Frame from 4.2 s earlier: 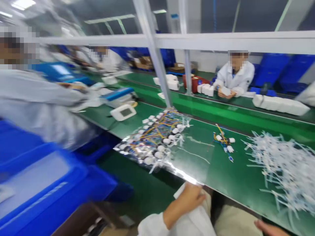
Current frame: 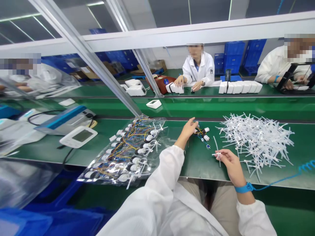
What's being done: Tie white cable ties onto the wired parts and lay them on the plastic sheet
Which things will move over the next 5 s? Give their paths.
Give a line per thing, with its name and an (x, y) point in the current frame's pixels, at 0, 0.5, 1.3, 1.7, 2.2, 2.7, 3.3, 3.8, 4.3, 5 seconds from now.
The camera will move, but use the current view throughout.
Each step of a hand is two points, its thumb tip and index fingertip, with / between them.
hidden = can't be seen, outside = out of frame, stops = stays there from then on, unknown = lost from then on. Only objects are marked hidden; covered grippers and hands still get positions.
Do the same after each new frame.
white cable tie: (218, 153) (219, 155) (220, 156) (220, 155) (220, 153) (221, 152) (229, 149) (226, 151) stops
black and white wired part with blue end: (205, 137) (203, 136) (199, 140) (201, 139) (201, 140) (206, 145) (223, 147) (207, 155) (203, 155) (202, 153)
black and white wired part with yellow lead: (204, 130) (206, 131) (205, 133) (206, 133) (203, 132) hidden hidden (199, 140) stops
left hand: (197, 122)/(195, 118) (200, 116)/(202, 115) (189, 127)/(190, 119) (191, 140)/(194, 135) (189, 140)/(190, 140) (208, 140)/(211, 142) (225, 133)/(226, 136) (196, 145)/(199, 148) (180, 159)/(185, 156) (185, 149)/(186, 150)
right hand: (219, 154)/(218, 152) (219, 155)/(218, 153) (222, 154)/(218, 153) (221, 153)/(219, 152) (221, 153)/(220, 152) (222, 152)/(221, 151) (225, 151)/(227, 147) stops

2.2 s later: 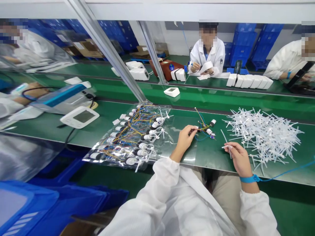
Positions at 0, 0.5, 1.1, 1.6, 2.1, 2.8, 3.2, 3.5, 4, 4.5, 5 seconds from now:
white cable tie: (227, 146) (228, 144) (236, 143) (234, 144) (233, 145) (232, 145) (232, 144) (233, 144) (230, 145) stops
black and white wired part with blue end: (208, 131) (214, 137) (234, 140) (218, 146) (210, 146) (208, 144) (208, 144) (208, 144) (209, 142) (218, 146) (216, 147)
black and white wired part with yellow lead: (211, 124) hidden hidden (207, 131) stops
left hand: (196, 131)/(198, 131) (218, 132)/(221, 134) (239, 126)/(240, 129) (208, 136)/(211, 138) (188, 148)/(192, 146) (191, 139)/(193, 140) (189, 146)/(185, 140) (188, 142)/(188, 141) (209, 145)/(210, 144) (220, 149)/(218, 147) (216, 143)/(214, 143)
right hand: (229, 146)/(227, 145) (230, 144)/(228, 144) (233, 144)/(234, 141) (232, 145)/(232, 141) (231, 145)/(232, 142) (232, 144)/(233, 142) (231, 144)/(232, 142) (232, 144)/(232, 142) (231, 145)/(229, 141) (230, 145)/(229, 144) (229, 145)/(230, 146)

